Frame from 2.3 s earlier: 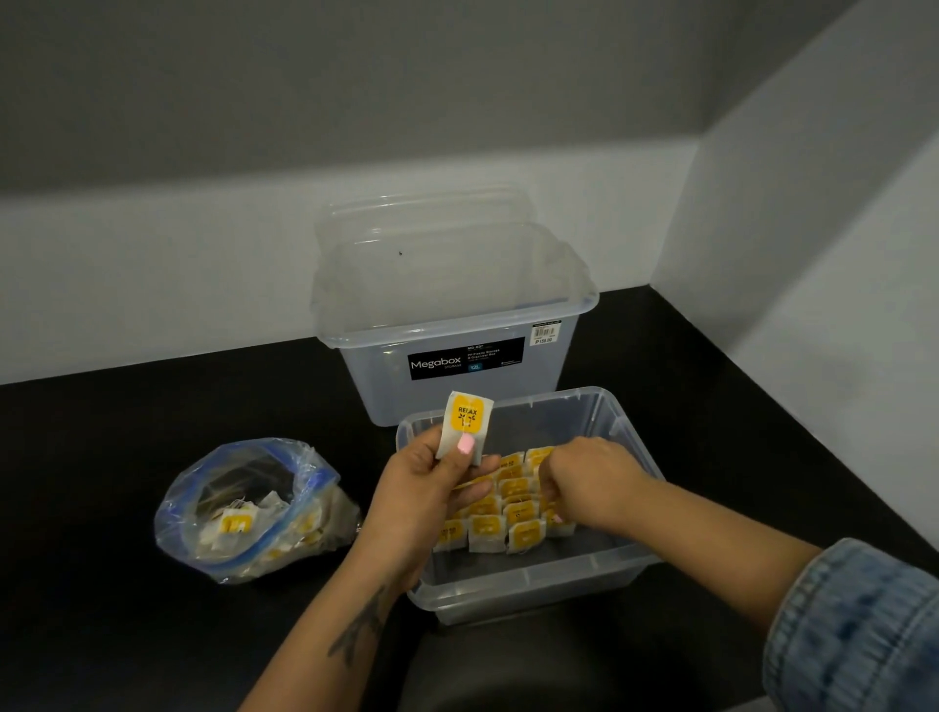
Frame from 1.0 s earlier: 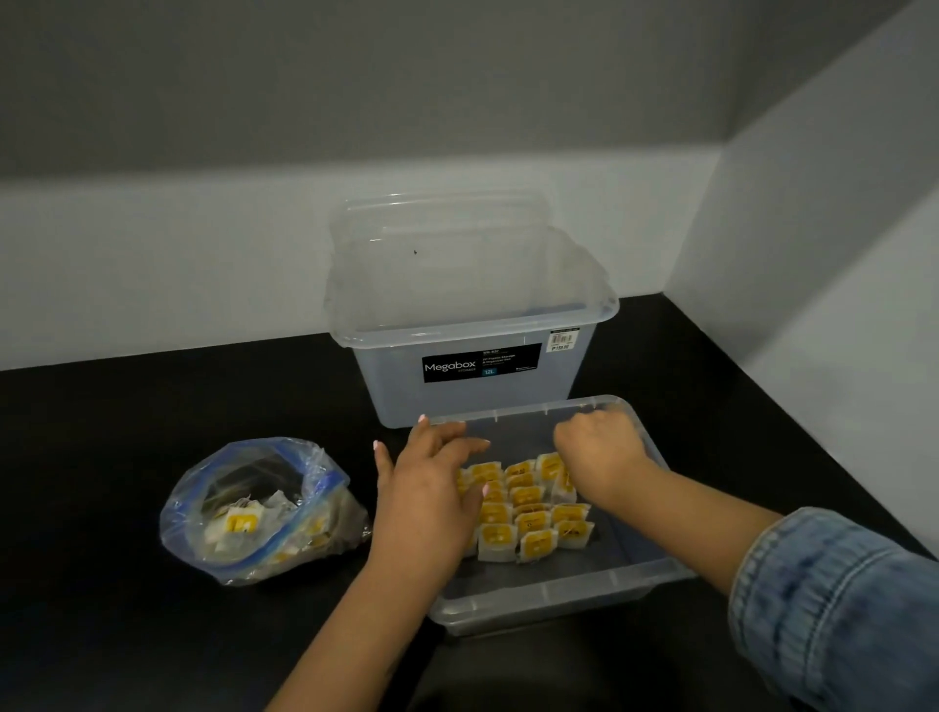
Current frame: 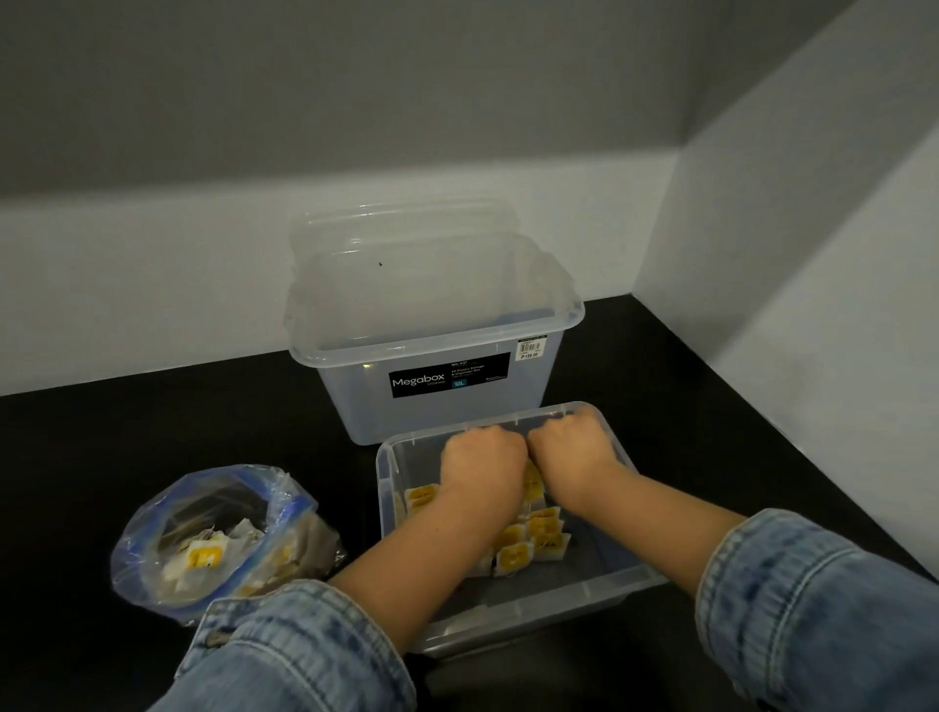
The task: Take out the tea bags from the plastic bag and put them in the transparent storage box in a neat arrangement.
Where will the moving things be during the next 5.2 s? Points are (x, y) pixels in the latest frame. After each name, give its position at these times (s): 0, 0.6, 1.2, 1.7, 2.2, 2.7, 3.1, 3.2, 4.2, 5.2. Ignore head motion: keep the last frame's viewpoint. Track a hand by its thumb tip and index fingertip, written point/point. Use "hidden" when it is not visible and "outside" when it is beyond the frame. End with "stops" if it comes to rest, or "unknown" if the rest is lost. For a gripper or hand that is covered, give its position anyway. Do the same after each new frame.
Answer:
white tea bag with yellow tag: hidden hidden hidden hidden hidden (236, 541) (242, 500) (235, 492) (155, 475) (266, 392)
white tea bag with yellow tag: hidden hidden hidden hidden hidden hidden hidden hidden (163, 519) (189, 471)
clear plastic bag with blue zip: (223, 543) (223, 543) (223, 543) (215, 575) (233, 589) (230, 567) (211, 566) stops
left hand: (500, 470)/(495, 466) (479, 455)/(471, 417) (170, 496)/(191, 467) (195, 606)/(206, 502) (213, 631)/(220, 511) (206, 589)/(208, 493) (151, 527)/(168, 479) (130, 503)/(144, 469) (144, 486)/(181, 441) (180, 461)/(171, 408)
right hand: (556, 459)/(552, 448) (555, 460)/(546, 456) (289, 449)/(295, 439) (248, 551)/(252, 539) (262, 598)/(279, 563) (236, 538)/(242, 516) (230, 510)/(231, 485) (221, 499)/(221, 473) (129, 486)/(180, 457) (279, 385)/(260, 371)

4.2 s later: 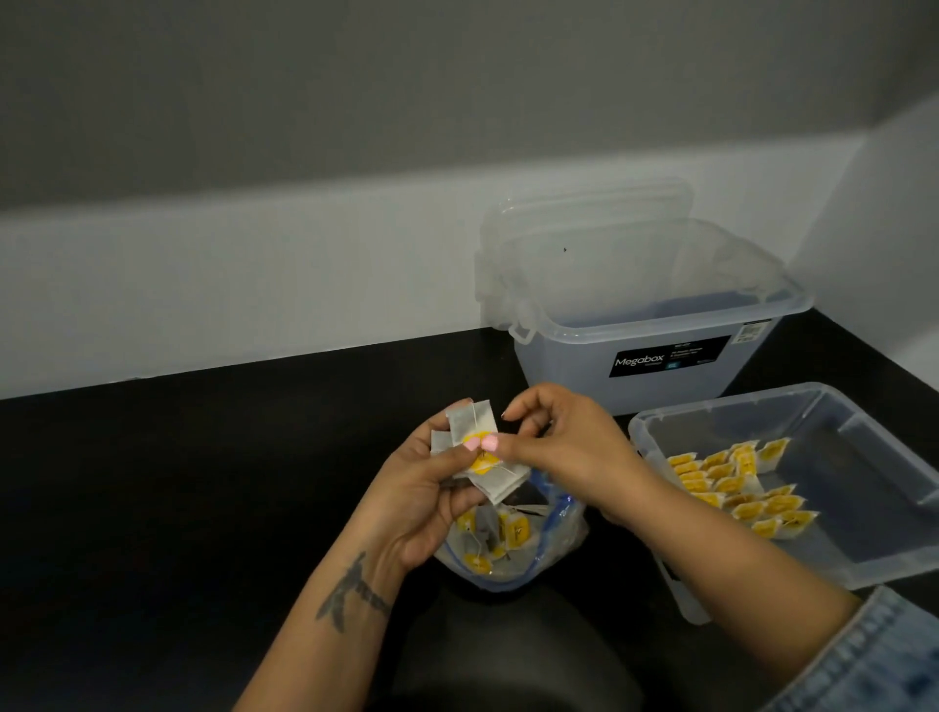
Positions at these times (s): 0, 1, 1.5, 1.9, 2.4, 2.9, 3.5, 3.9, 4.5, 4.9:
white tea bag with yellow tag: (475, 433) (608, 359) (858, 407) (837, 464) (790, 464) (806, 461) (819, 461) stops
white tea bag with yellow tag: (496, 473) (514, 432) (697, 425) (770, 437) (785, 444) (799, 440) (797, 446) (794, 446) (828, 425) (836, 401)
white tea bag with yellow tag: hidden (454, 423) (606, 418) (666, 428) (679, 437) (689, 430) (688, 436) (687, 437) (723, 423) (725, 424)
left hand: (485, 441)/(490, 403) (497, 422)/(479, 374) (647, 421)/(632, 370) (705, 432)/(689, 380) (725, 443)/(700, 390) (731, 436)/(714, 384) (732, 443)/(711, 391) (731, 444)/(712, 391) (775, 418)/(739, 382) (768, 411)/(753, 391)
right hand: (473, 440)/(498, 418) (614, 352)/(613, 337) (844, 401)/(857, 397) (819, 432)/(812, 439) (792, 448)/(783, 441) (802, 441)/(788, 435) (791, 544)/(728, 534) (791, 551)/(739, 549) (766, 454)/(763, 458) (773, 434)/(778, 438)

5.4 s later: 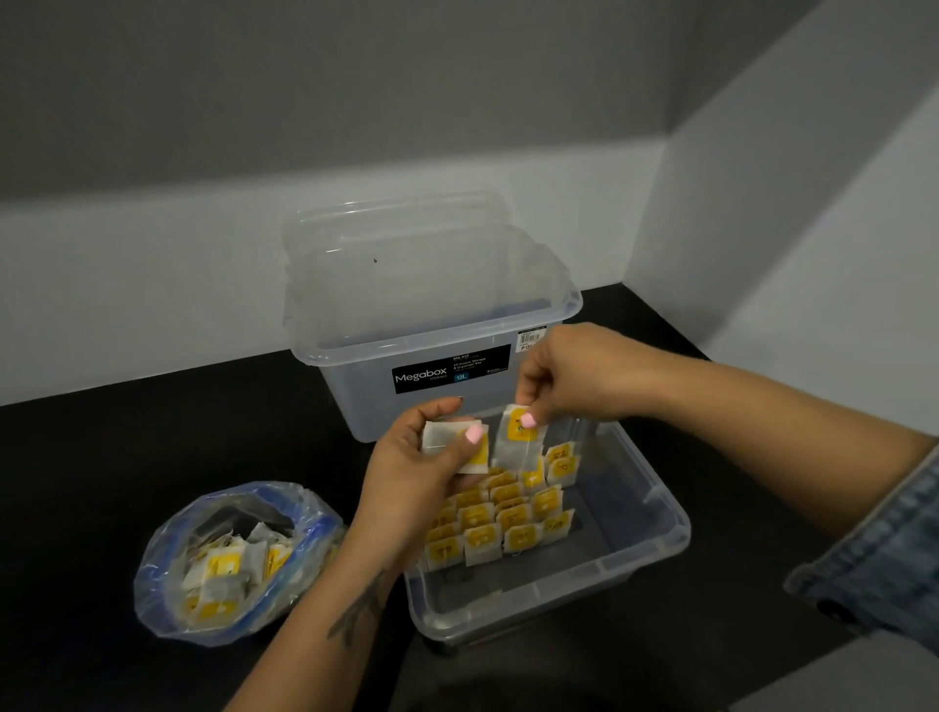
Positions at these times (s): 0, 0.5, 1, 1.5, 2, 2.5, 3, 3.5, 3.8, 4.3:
white tea bag with yellow tag: (519, 439) (575, 481) (572, 477) (567, 472) (567, 472) (567, 472) (567, 472) (567, 472) (567, 472) hidden
white tea bag with yellow tag: (455, 445) (437, 446) (443, 449) (469, 436) (552, 412) (584, 489) (579, 487) (574, 484) (574, 484) hidden
white tea bag with yellow tag: hidden hidden hidden (445, 418) (440, 430) (437, 431) (434, 434) (468, 426) (514, 424) (592, 494)
left hand: (477, 426)/(465, 393) (447, 430)/(440, 395) (430, 427)/(440, 402) (442, 419)/(439, 386) (426, 414)/(432, 383) (424, 416)/(429, 382) (421, 421)/(424, 385) (459, 413)/(452, 369) (495, 422)/(465, 356) (479, 434)/(452, 367)
right hand: (513, 420)/(513, 413) (573, 440)/(580, 451) (564, 448)/(568, 449) (481, 428)/(485, 441) (557, 402)/(557, 398) (586, 453)/(597, 460) (571, 460)/(571, 451) (507, 421)/(506, 417) (529, 422)/(526, 416) (589, 453)/(600, 466)

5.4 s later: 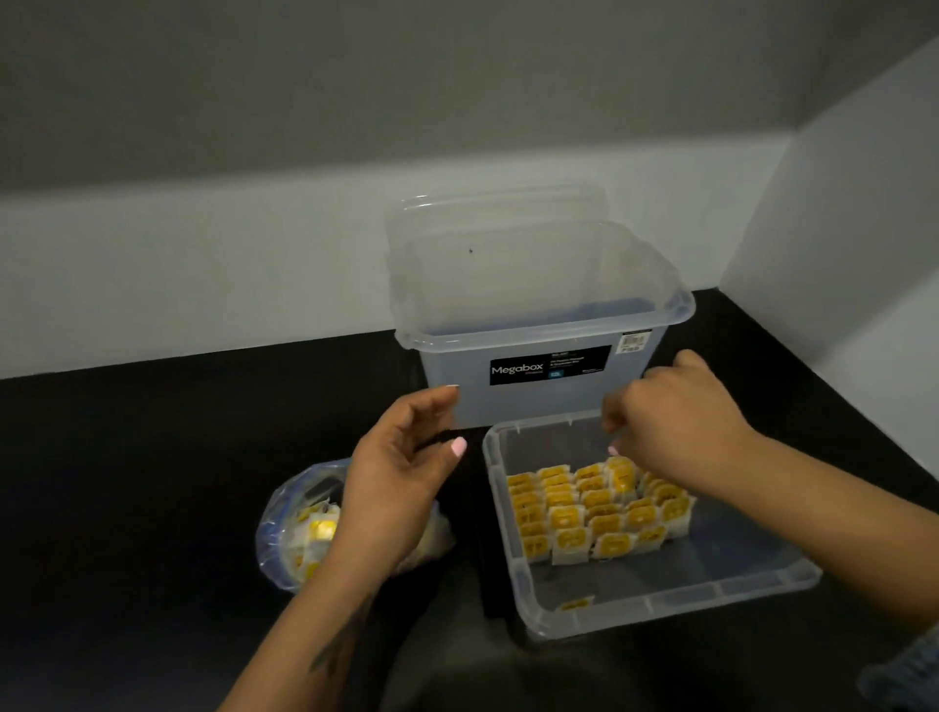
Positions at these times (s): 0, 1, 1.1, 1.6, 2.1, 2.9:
white tea bag with yellow tag: hidden hidden hidden (280, 458) (209, 468) (197, 472)
clear plastic bag with blue zip: (330, 526) (338, 540) (336, 541) (315, 540) stops
left hand: (467, 447)/(466, 391) (287, 532)/(273, 456) (286, 531)/(271, 454) (227, 457)/(247, 441) (219, 473)/(233, 458) (209, 474)/(219, 455)
right hand: (607, 428)/(612, 421) (314, 567)/(337, 525) (314, 565)/(341, 525) (278, 449)/(291, 427) (312, 498)/(311, 499) (329, 525)/(336, 498)

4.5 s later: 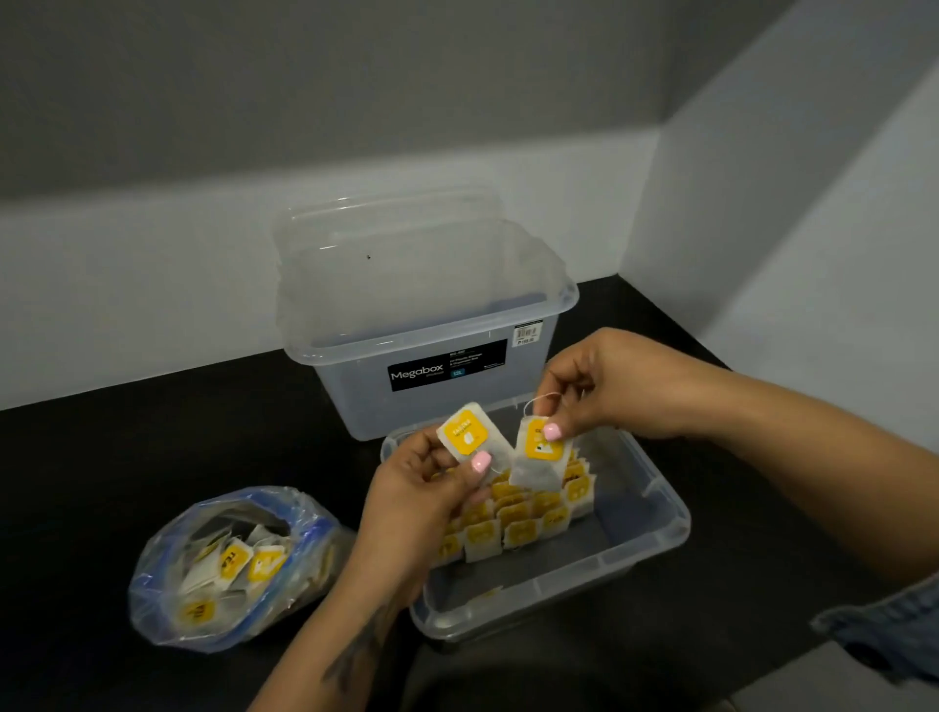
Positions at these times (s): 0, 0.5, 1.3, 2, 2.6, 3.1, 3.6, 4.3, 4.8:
white tea bag with yellow tag: (474, 439) (462, 425) (499, 443) (583, 520) (590, 523) stops
white tea bag with yellow tag: (540, 452) (592, 528) (590, 508) stops
left hand: (488, 457)/(481, 429) (474, 443)/(459, 409) (504, 461)/(467, 399) (515, 476)/(480, 394) (509, 476)/(477, 396) (441, 476)/(426, 405) (179, 525)/(162, 450) (170, 565)/(162, 485) (159, 556)/(147, 480)
right hand: (530, 437)/(529, 425) (589, 488)/(585, 483) (541, 425)/(524, 408) (571, 502)/(568, 496) (599, 484)/(585, 471) (530, 471)/(545, 457) (271, 529)/(286, 507) (218, 586)/(266, 522) (213, 567)/(271, 519)

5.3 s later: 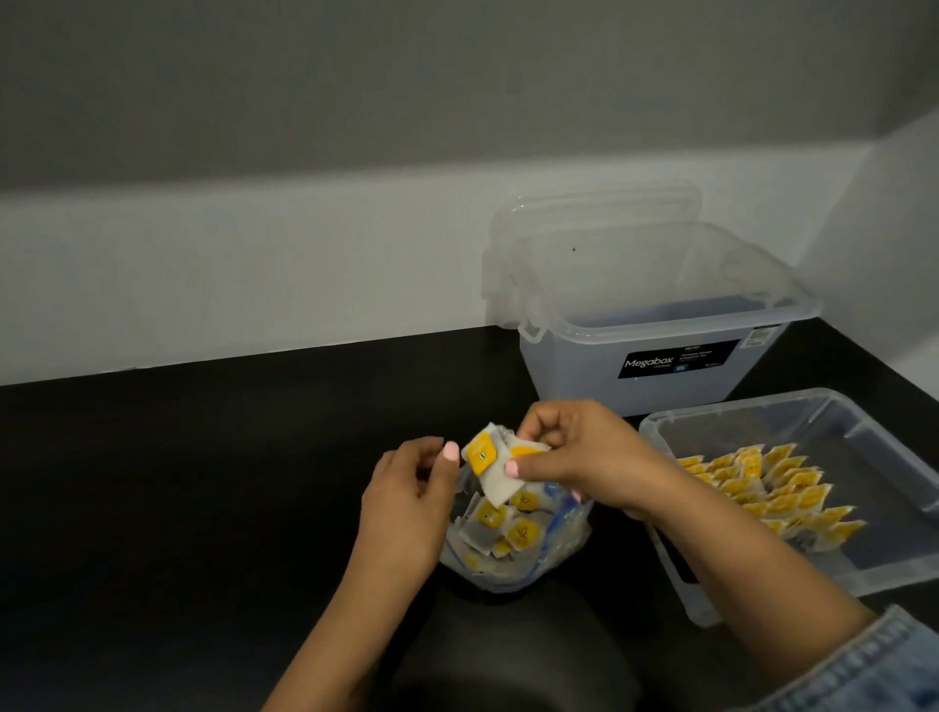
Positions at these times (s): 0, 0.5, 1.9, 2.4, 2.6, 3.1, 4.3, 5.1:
white tea bag with yellow tag: (524, 451) (507, 435) (906, 546) (868, 544) (908, 536) (908, 536) hidden hidden
white tea bag with yellow tag: (491, 462) (468, 450) (706, 455) (726, 456) (732, 464) (791, 497) (869, 556) (869, 556)
left hand: (457, 441)/(449, 431) (468, 435)/(483, 426) (766, 455)/(742, 433) (785, 454)/(764, 429) (783, 458)/(758, 417) (849, 512)/(808, 420) (741, 459)/(739, 396) (474, 512)/(450, 432)
right hand: (499, 469)/(517, 458) (503, 438)/(510, 435) (876, 515)/(896, 521) (852, 501)/(837, 500) (858, 488)/(836, 476) (843, 467)/(841, 469) (848, 512)/(858, 507) (523, 517)/(501, 506)

